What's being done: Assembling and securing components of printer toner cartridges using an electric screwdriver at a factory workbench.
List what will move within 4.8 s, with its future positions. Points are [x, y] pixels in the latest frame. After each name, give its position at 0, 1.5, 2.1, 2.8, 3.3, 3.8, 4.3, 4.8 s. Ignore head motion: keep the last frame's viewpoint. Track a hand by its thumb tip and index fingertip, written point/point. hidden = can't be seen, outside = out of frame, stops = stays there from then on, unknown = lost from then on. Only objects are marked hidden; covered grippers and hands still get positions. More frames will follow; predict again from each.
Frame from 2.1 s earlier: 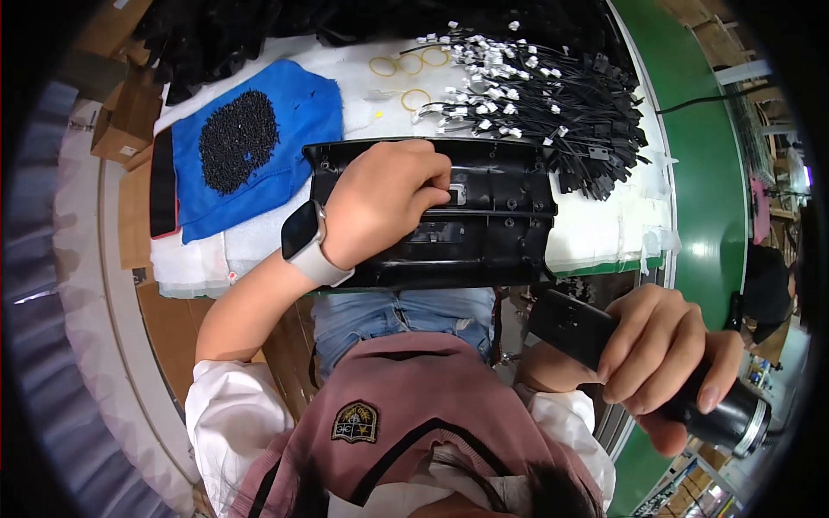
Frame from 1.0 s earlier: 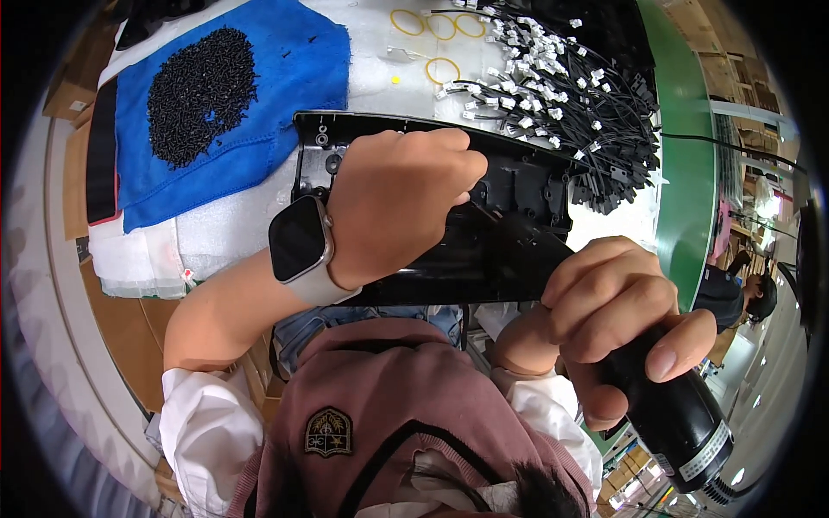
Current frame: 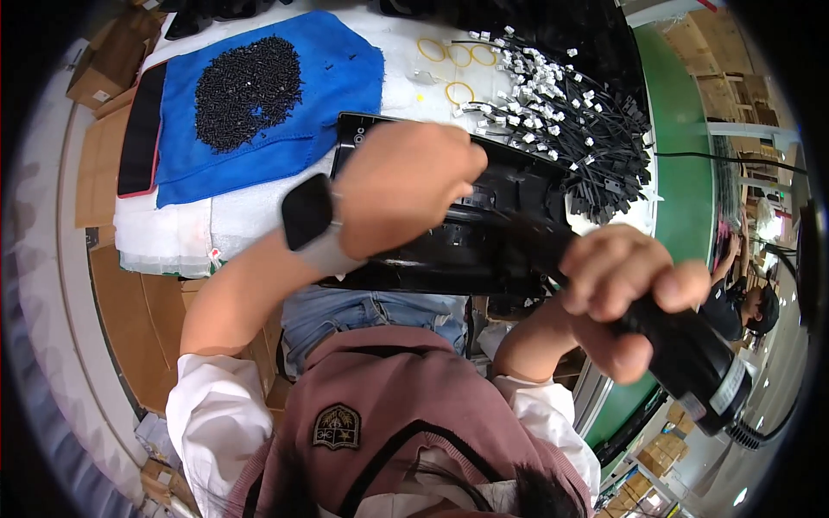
black electric screwdriver: [628, 311] [651, 303] [639, 302] [629, 281] [615, 292] [592, 291] [628, 293] [624, 308]
left hand: [466, 177]/[459, 166] [425, 184]/[435, 187] [425, 187]/[425, 214] [419, 154]/[427, 154] [411, 163]/[423, 160] [410, 150]/[423, 156] [411, 224]/[426, 216] [437, 278]/[449, 268]
right hand: [626, 370]/[676, 294] [717, 415]/[755, 329] [714, 400]/[747, 319] [635, 344]/[665, 245] [564, 335]/[627, 256] [507, 319]/[571, 255] [712, 359]/[731, 298] [701, 358]/[717, 301]

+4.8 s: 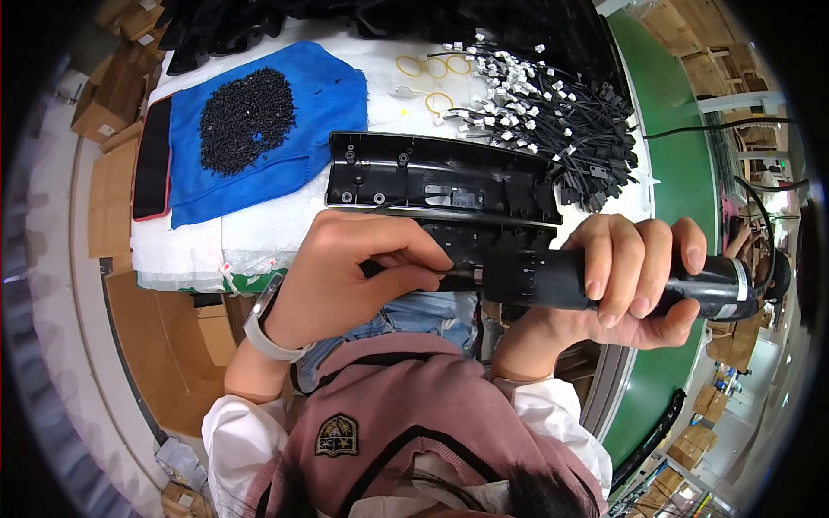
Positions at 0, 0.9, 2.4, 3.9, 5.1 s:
black electric screwdriver: [609, 281] [661, 355] [652, 344] [623, 340] [605, 386]
left hand: [428, 274]/[437, 262] [626, 144]/[626, 140] [709, 31]/[700, 24] [310, 170]/[319, 142] [436, 241]/[434, 237]
right hand: [698, 320]/[705, 258] [679, 386]/[687, 356] [670, 379]/[684, 340] [668, 374]/[676, 331] [625, 450]/[626, 419]

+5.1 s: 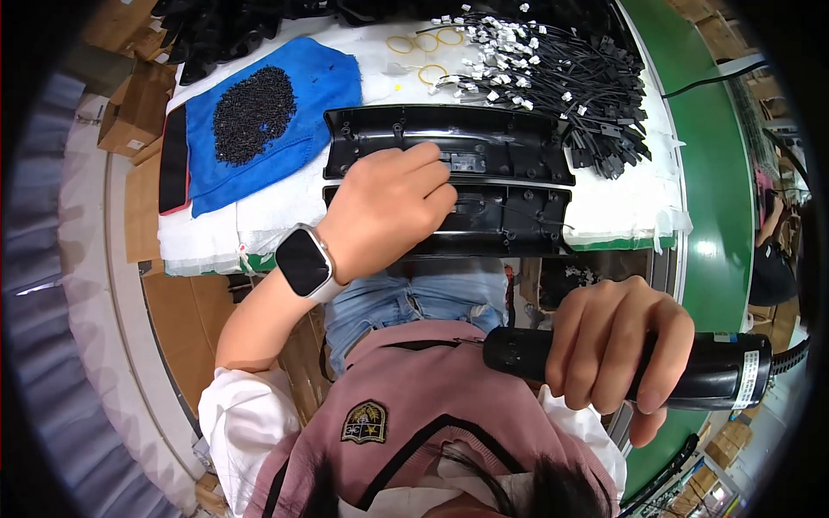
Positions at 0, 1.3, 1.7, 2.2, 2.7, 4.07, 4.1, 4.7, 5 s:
black electric screwdriver: [622, 363] [567, 130] [545, 116] [622, 150] [649, 219] [585, 200] [582, 201] [579, 196] [574, 171]
left hand: [440, 211]/[435, 204] [447, 219]/[442, 210] [450, 218]/[438, 211] [365, 159]/[366, 143] [232, 126]/[226, 125] [406, 238]/[392, 224] [408, 240]/[394, 226] [408, 235]/[393, 219] [438, 288]/[423, 198]
right hand: [645, 447]/[646, 406] [590, 151]/[551, 60] [495, 138]/[508, 85] [699, 181]/[628, 74] [732, 306]/[710, 172] [752, 268]/[699, 119] [745, 270]/[688, 116] [759, 248]/[700, 105] [735, 187]/[649, 60]

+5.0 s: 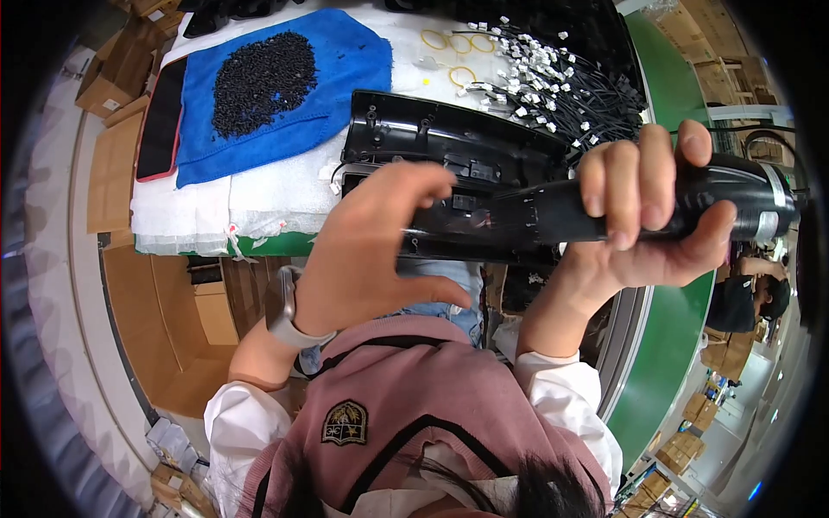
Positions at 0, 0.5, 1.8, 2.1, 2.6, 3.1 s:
black electric screwdriver: [628, 207] [626, 190] [698, 380] [684, 247] [650, 205] hidden
black plastic cartridge housing: [460, 139] [460, 139] [460, 139] [513, 133] [497, 181] [127, 309]
black plastic cartridge housing: [453, 218] [453, 218] [453, 218] [497, 165] [474, 217] [121, 328]
left hand: [453, 288]/[455, 198] [428, 264]/[426, 238] [428, 231]/[439, 207] [465, 151]/[468, 94] [438, 197]/[459, 154] [135, 326]/[143, 310]
right hand: [739, 245]/[710, 147] [624, 207]/[606, 108] [696, 444]/[733, 397] [679, 236]/[691, 204] [665, 192]/[683, 189] [283, 244]/[250, 245]

